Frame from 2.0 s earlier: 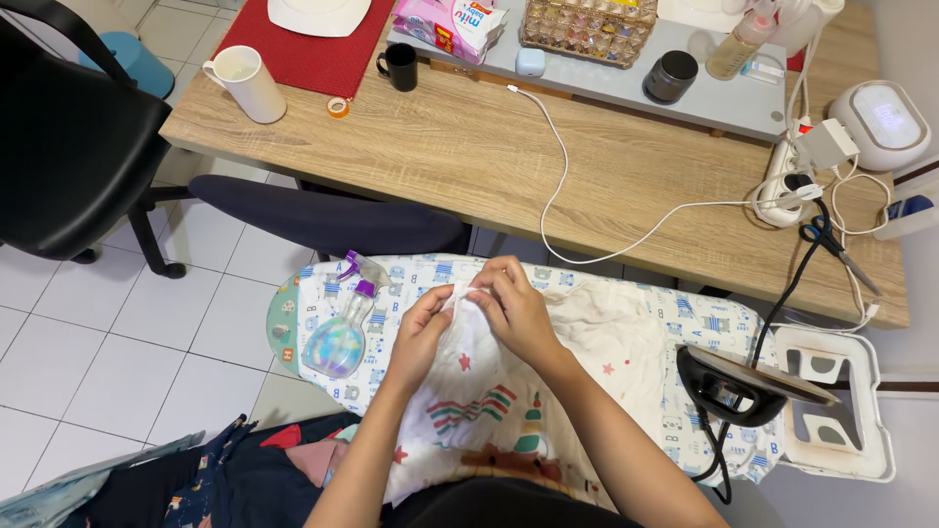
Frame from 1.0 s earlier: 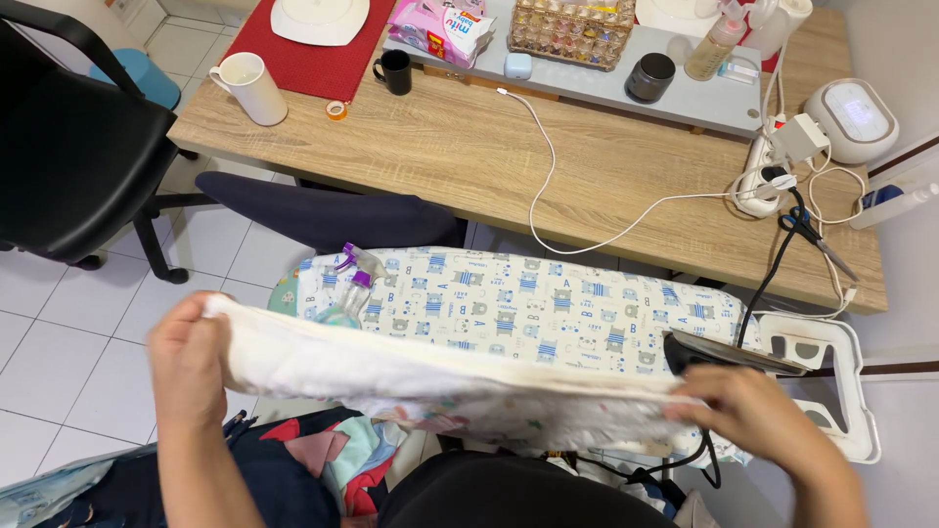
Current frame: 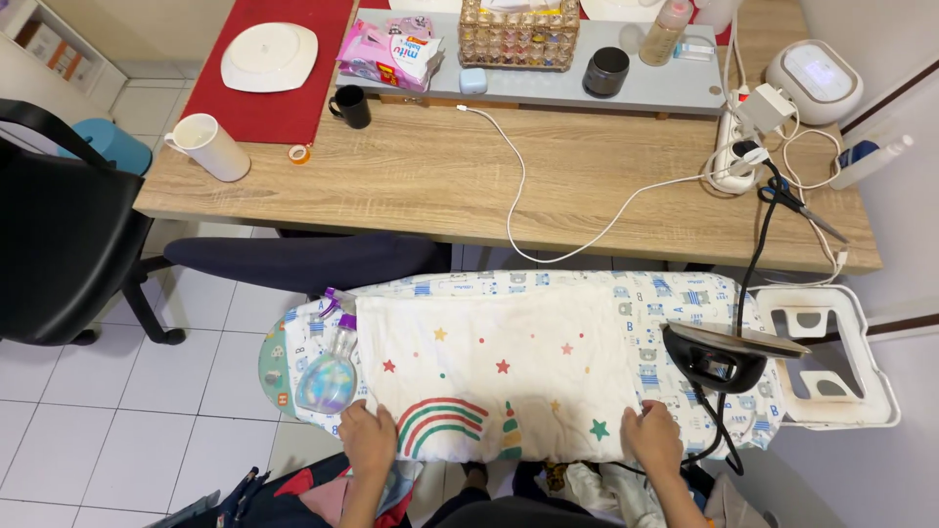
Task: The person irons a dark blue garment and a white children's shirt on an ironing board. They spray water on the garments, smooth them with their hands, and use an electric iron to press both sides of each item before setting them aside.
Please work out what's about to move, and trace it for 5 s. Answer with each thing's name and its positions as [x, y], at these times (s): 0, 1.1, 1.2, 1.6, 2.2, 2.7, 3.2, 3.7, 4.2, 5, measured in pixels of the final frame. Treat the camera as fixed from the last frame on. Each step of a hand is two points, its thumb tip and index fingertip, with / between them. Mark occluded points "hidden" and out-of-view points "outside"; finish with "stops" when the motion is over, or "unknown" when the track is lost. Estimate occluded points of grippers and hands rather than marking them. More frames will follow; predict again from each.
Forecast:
clear spray bottle with purple trigger: [332, 367] [338, 360] [339, 362] [517, 420] [677, 451] [571, 393] [366, 372] [342, 365] stops
black electric iron: [722, 356] [722, 356] [722, 356] [722, 356] [722, 356] [722, 356] [722, 356] [684, 358] [597, 331] [606, 329]
left hand: [384, 404]/[360, 394] [364, 383]/[321, 353] [374, 381]/[325, 356] [528, 455]/[498, 399] [344, 375]/[341, 363] [510, 427]/[503, 379] [393, 397]/[355, 365] [398, 367]/[373, 337] [424, 383]/[395, 354] [430, 426]/[398, 351]
right hand: [621, 404]/[644, 396] [581, 383]/[590, 351] [557, 380]/[563, 349] [487, 354]/[473, 347] [664, 435]/[655, 443] [555, 389]/[546, 374] [666, 384]/[702, 388] [683, 340]/[705, 341] [590, 310]/[615, 325] [603, 306]/[626, 325]

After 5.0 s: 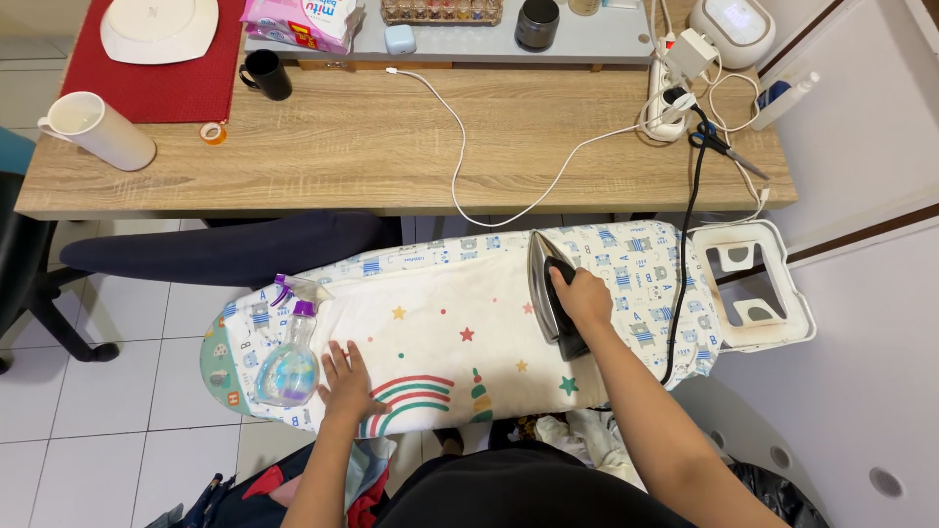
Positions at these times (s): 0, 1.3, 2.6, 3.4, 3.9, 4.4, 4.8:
clear spray bottle with purple trigger: [292, 359] [292, 359] [292, 359] [292, 359] [288, 337] [269, 342] [260, 358]
black electric iron: [558, 298] [490, 317] [495, 359] [362, 304] [474, 335] [417, 306] [403, 302]
left hand: [390, 413]/[348, 342] [385, 405]/[351, 348] [310, 401]/[301, 394] [309, 394]/[301, 398] [299, 354]/[256, 333] [289, 344]/[242, 336] [318, 360]/[308, 341]
right hand: [554, 275]/[576, 291] [488, 299]/[515, 309] [507, 373]/[531, 358] [368, 311]/[407, 303] [487, 331]/[517, 328] [428, 310]/[466, 305] [411, 310]/[448, 299]

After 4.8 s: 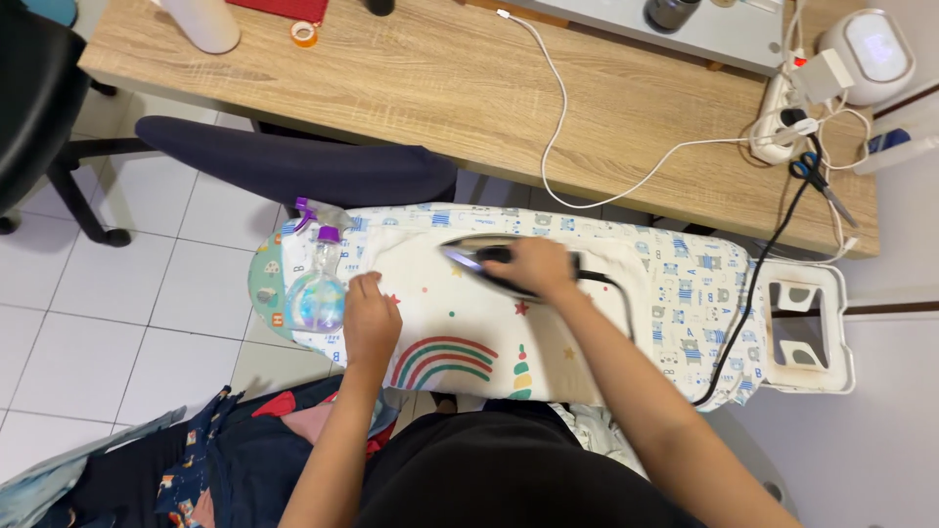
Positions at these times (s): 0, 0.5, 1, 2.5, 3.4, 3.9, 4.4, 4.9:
white cloth with unicorn girl and rainbow print: [502, 315] [502, 315] [502, 315] [502, 315] [543, 353] [584, 295] [575, 293] [564, 279]
black electric iron: [506, 264] [616, 304] [435, 269] [745, 373] [798, 380] [798, 380] [769, 378] [596, 337]
left hand: [385, 299]/[378, 277] [403, 322]/[397, 304] [377, 354]/[374, 342] [459, 285]/[451, 252] [408, 293]/[405, 276] [482, 203]/[461, 154] [448, 351]/[413, 327] [435, 341]/[424, 342]
right hand: [487, 270]/[523, 267] [600, 292]/[623, 294] [416, 262]/[455, 258] [718, 336]/[741, 365] [714, 380]/[702, 365] [760, 295]/[804, 274] [760, 355]/[764, 376] [585, 320]/[596, 331]

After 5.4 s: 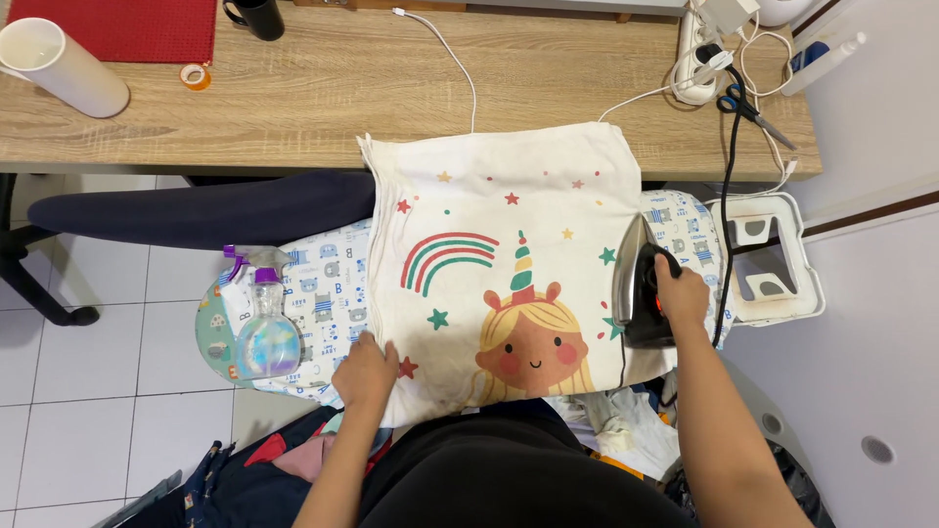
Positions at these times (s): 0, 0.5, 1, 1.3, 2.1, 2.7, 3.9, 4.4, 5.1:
black electric iron: [646, 286] [589, 301] [501, 334] [532, 264] [601, 360] [577, 290] [447, 340] [454, 344] [618, 316]
left hand: [389, 343]/[370, 347] [361, 301]/[356, 303] [357, 308]/[353, 298] [350, 321]/[357, 302] [367, 340]/[352, 324] [360, 359]/[339, 351] [329, 323]/[330, 307] [345, 277]/[342, 262] [450, 314]/[437, 278]
right hand: [655, 257]/[667, 281] [597, 281]/[617, 301] [511, 315]/[527, 316] [537, 235]/[559, 258] [599, 341]/[610, 347] [569, 271]/[593, 272] [446, 335]/[469, 325] [450, 347]/[474, 340] [621, 298]/[648, 318]

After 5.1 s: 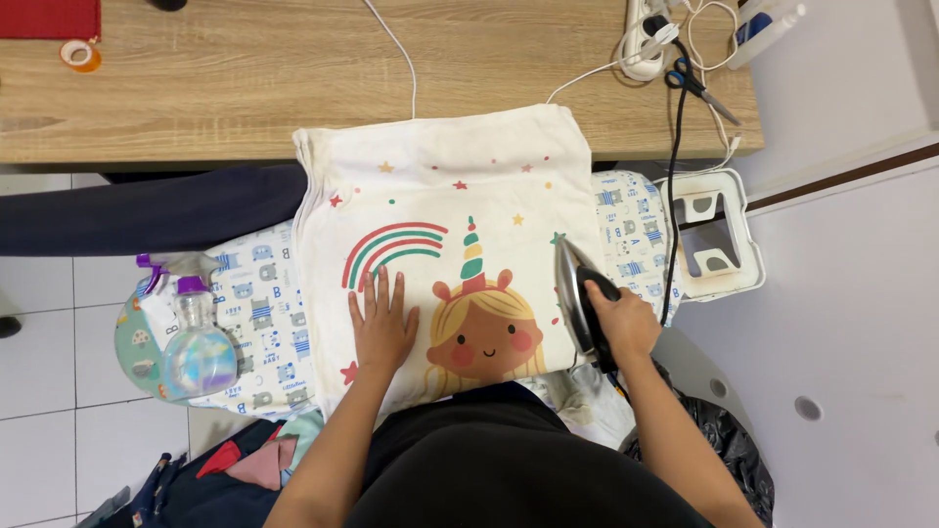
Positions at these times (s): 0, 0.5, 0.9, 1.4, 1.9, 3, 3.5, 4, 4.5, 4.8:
white cloth with unicorn girl and rainbow print: [452, 257] [452, 257] [464, 266] [507, 284] [458, 500] [465, 296] [464, 324] [455, 308] [440, 298] [449, 302]
black electric iron: [587, 302] [644, 268] [649, 258] stops
left hand: [416, 311]/[399, 275] [387, 340]/[352, 311] [355, 378]/[327, 374] [226, 358]/[211, 308] [98, 446]/[85, 405] [317, 377]/[326, 363] [302, 431]/[293, 425] [314, 269]/[280, 274] [290, 263]/[262, 260] [396, 311]/[377, 279]
right hand: [589, 284]/[617, 301] [649, 239]/[681, 244] [594, 338]/[614, 342] [801, 252]/[814, 240] unknown

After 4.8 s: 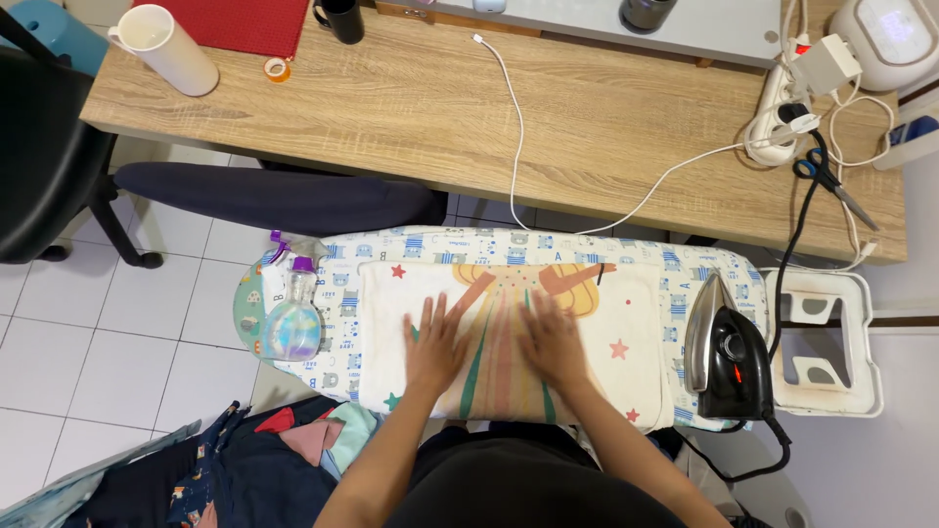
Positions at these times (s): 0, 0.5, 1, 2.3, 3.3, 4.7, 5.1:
clear spray bottle with purple trigger: [293, 315] [293, 315] [421, 371] [532, 403] [304, 344] stops
black electric iron: [729, 353] [729, 353] [729, 353] [729, 353] [609, 367] [584, 331] [518, 337]
left hand: [458, 336]/[450, 302] [339, 328]/[295, 295] [447, 402]/[423, 350] [520, 449]/[516, 365] [442, 367]/[397, 302] [369, 273]/[363, 278] [363, 268]/[355, 265]
right hand: [530, 333]/[537, 303] [552, 341]/[565, 308] [422, 313]/[440, 276] [551, 364]/[552, 338] [625, 349]/[644, 367] [590, 313]/[609, 334] [519, 319]/[540, 328]

